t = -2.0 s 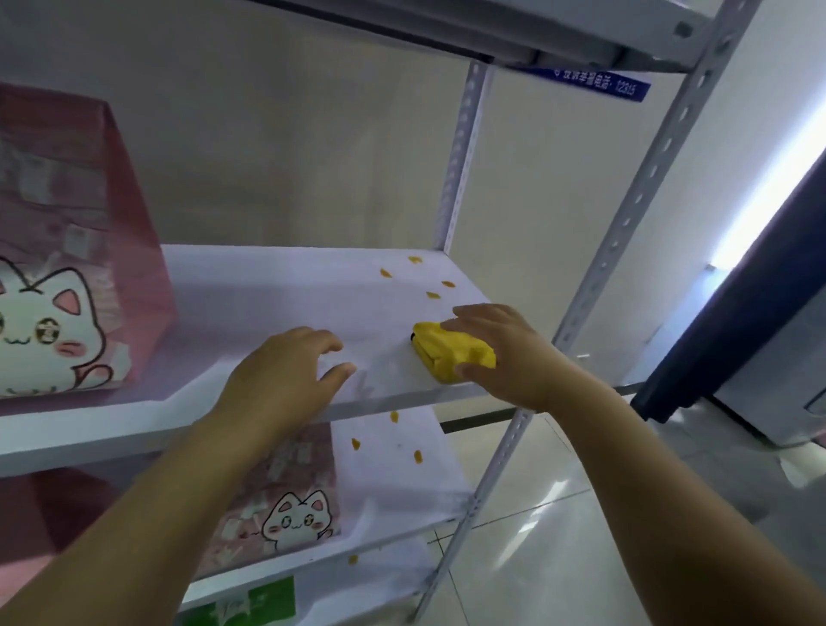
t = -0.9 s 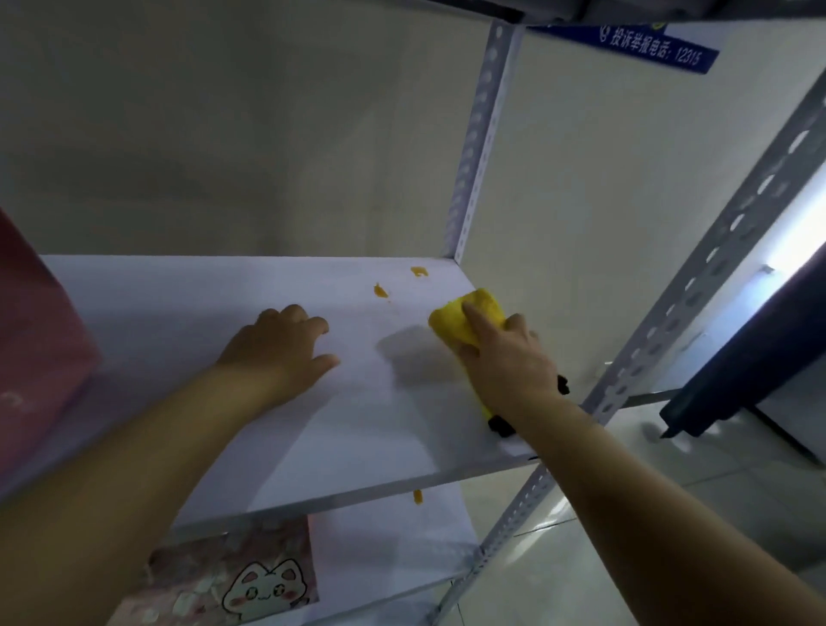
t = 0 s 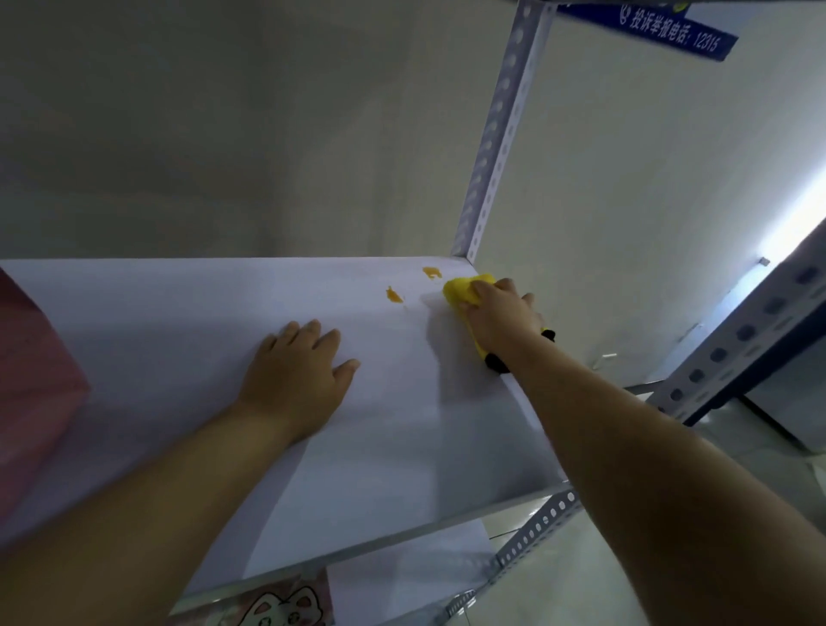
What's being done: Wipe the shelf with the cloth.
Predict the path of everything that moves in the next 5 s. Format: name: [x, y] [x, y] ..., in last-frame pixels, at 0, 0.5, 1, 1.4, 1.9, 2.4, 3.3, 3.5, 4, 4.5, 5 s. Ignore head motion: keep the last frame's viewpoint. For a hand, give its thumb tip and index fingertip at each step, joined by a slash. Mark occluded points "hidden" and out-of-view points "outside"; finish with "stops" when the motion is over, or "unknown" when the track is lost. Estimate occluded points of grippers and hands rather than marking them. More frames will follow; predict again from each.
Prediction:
yellow cloth with black trim: [472, 302] [472, 305] [433, 296] [370, 301] [389, 289] [371, 285] [429, 326] [410, 396] [427, 400] [472, 429] [472, 429]
left hand: [350, 358]/[334, 328] [351, 358]/[335, 331] [352, 356]/[330, 340] [353, 357]/[327, 352] [354, 358]/[328, 353] [353, 359]/[330, 350] [343, 384]/[323, 366] [333, 425]/[314, 408] [269, 488]/[264, 457] outside outside
right hand: [469, 302]/[474, 294] [468, 305]/[473, 295] [434, 298]/[434, 284] [366, 312]/[359, 288] [394, 296]/[384, 280] [372, 297]/[362, 274] [432, 342]/[428, 316] [407, 411]/[394, 370] [408, 420]/[415, 374] outside/[67, 604] outside

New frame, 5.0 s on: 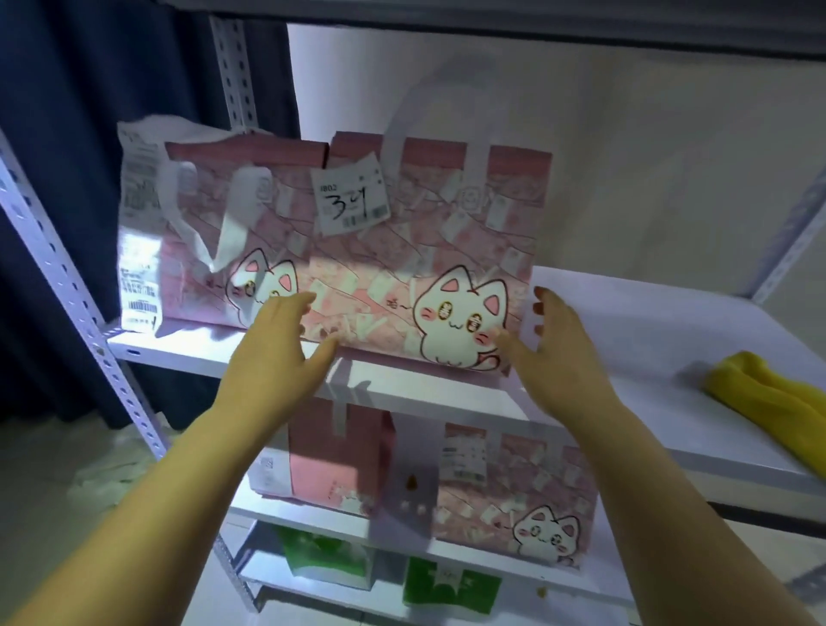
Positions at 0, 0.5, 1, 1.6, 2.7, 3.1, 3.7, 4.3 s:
pink patterned cat bag with a 39 label: [426, 252] [445, 253] [559, 252] [571, 253] [555, 257] stops
pink patterned cat bag with a long receipt: [226, 232] [226, 232] [226, 232] [226, 232] [226, 232] [252, 235] [338, 230] [333, 234]
left hand: [338, 335]/[312, 291] [338, 316]/[326, 295] [452, 305]/[442, 290] [482, 308]/[461, 285] [162, 305]/[134, 274] [162, 282]/[143, 258] [252, 277]/[231, 248] [246, 290]/[236, 252]
right hand: [490, 325]/[526, 289] [516, 318]/[525, 301] [631, 317]/[644, 307] [679, 309]/[706, 287] [302, 305]/[333, 286] [312, 281]/[318, 275] [422, 291]/[417, 289] [398, 291]/[414, 283]

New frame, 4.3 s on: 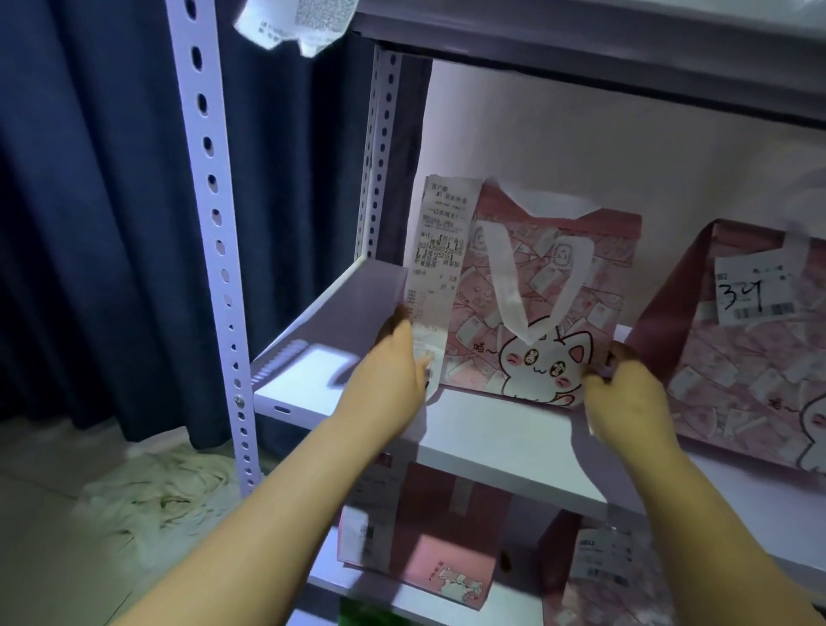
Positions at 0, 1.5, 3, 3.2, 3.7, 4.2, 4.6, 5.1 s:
yellow cloth with black trim: hidden outside outside outside outside [747, 606] outside outside
pink patterned cat bag with a long receipt: [523, 297] [730, 343] hidden hidden hidden hidden hidden hidden
left hand: [422, 350]/[409, 304] outside outside outside outside outside outside outside
right hand: [587, 369]/[597, 359] outside outside outside outside outside outside outside

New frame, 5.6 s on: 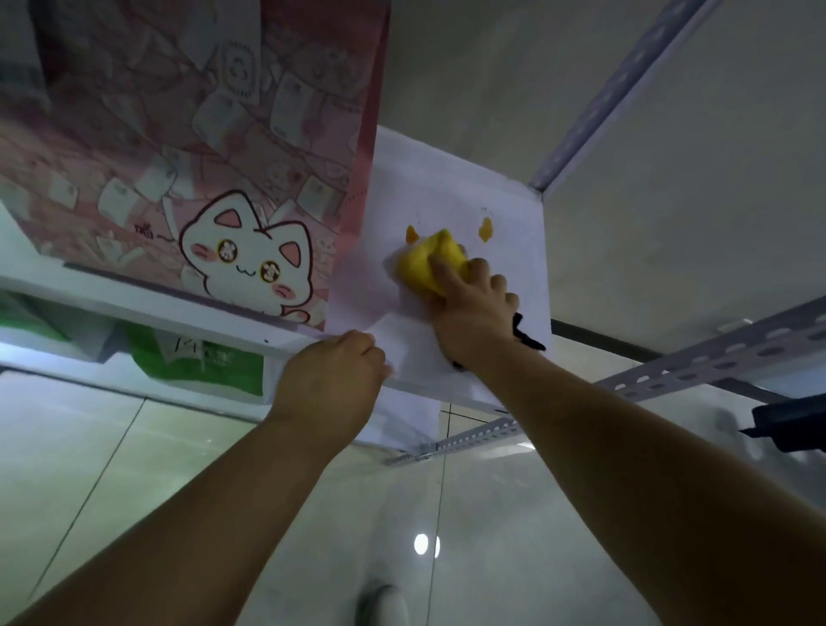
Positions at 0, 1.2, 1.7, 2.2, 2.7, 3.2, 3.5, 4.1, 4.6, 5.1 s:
yellow cloth with black trim: [436, 268] [418, 225] [428, 324] [478, 237] [496, 202] [492, 198] [434, 254] [458, 313] [490, 331] [507, 329]
left hand: [372, 379]/[369, 380] [385, 354]/[383, 355] [386, 351]/[380, 351] [382, 351]/[391, 340] [385, 348]/[386, 343] [391, 345]/[393, 342] [394, 345]/[393, 338] [379, 371]/[398, 330] [271, 402]/[278, 373] [23, 244]/outside
right hand: [437, 295]/[432, 258] [427, 248]/[414, 213] [424, 352]/[424, 303] [484, 271]/[477, 232] [488, 225]/[499, 196] [487, 215]/[504, 183] [441, 285]/[432, 239] [454, 338]/[458, 298] [388, 331]/[418, 284] [333, 258]/[389, 212]

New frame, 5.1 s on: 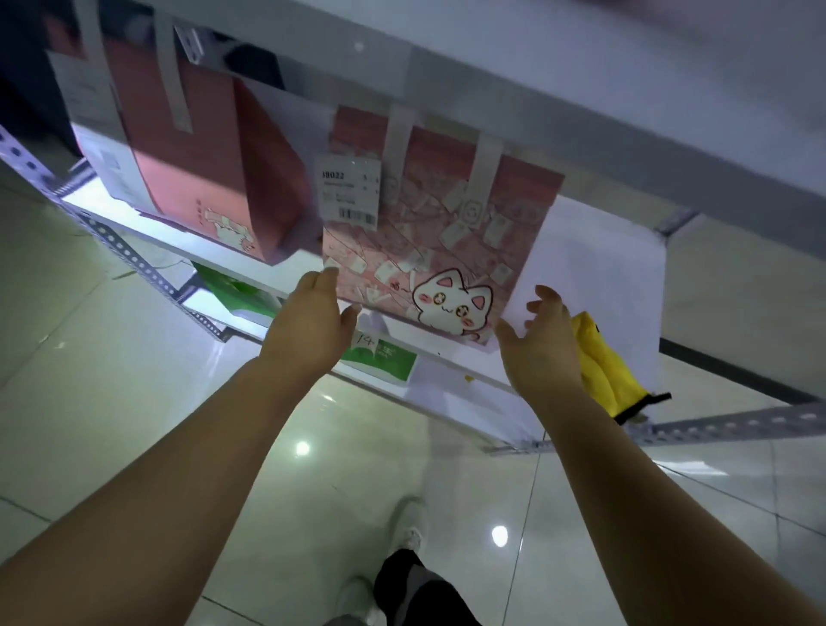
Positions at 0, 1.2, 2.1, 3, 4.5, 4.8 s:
yellow cloth with black trim: [607, 372] [607, 372] [582, 348] [359, 285] [329, 263] [308, 245]
pink patterned cat bag with a barcode label: [432, 230] [500, 241] [501, 220] stops
left hand: [353, 305]/[334, 268] [428, 254]/[426, 223] [444, 344]/[435, 314] [306, 326]/[307, 294] [290, 324]/[299, 289] [254, 302]/[256, 275]
right hand: [499, 317]/[537, 285] [561, 311]/[576, 256] [569, 377]/[583, 333] [365, 300]/[365, 266] [351, 277]/[343, 245] [317, 268]/[326, 246]

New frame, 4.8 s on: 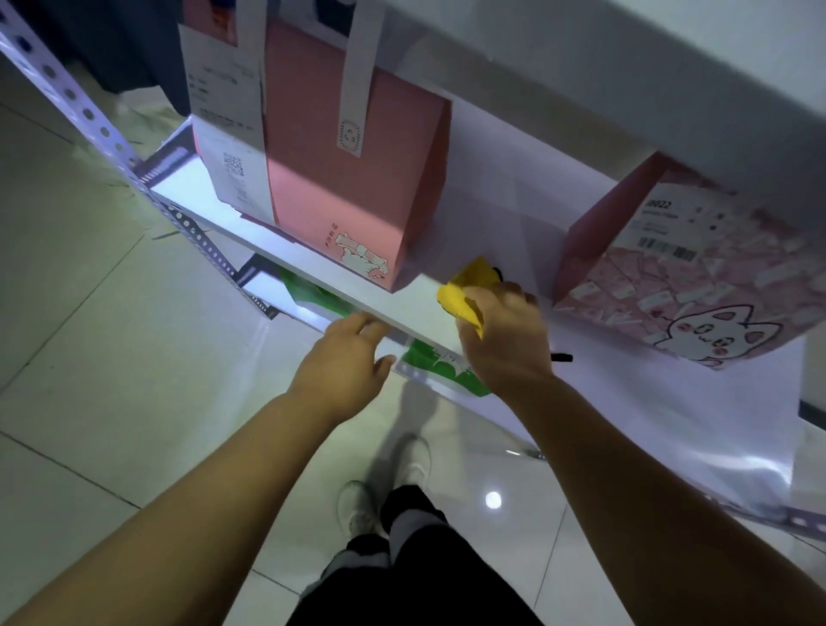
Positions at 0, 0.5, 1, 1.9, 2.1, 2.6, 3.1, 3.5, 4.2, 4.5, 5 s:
yellow cloth with black trim: [470, 297] [466, 297] [466, 297] [466, 297] [466, 297] [442, 311] [289, 246] [210, 157] [218, 79] [168, 135] [167, 130]
plain pink bag with a receipt: [316, 155] [316, 155] [347, 161] [425, 166] [433, 131] stops
left hand: [395, 352]/[391, 315] [266, 253]/[239, 211] [244, 184]/[229, 149] [348, 191]/[331, 134] [341, 220]/[328, 175] [328, 305]/[331, 277] [250, 296]/[244, 262] [194, 219]/[193, 209] [205, 193]/[210, 194] [204, 193]/[208, 184] [207, 212]/[200, 211]
right hand: [466, 317]/[470, 286] [390, 279]/[419, 246] [395, 247]/[417, 242] [474, 239]/[531, 207] [470, 274]/[518, 250] [446, 338]/[458, 294] [327, 276]/[313, 231] [253, 192]/[253, 161] [255, 98]/[254, 77] [222, 165]/[210, 144] [224, 157]/[206, 132]

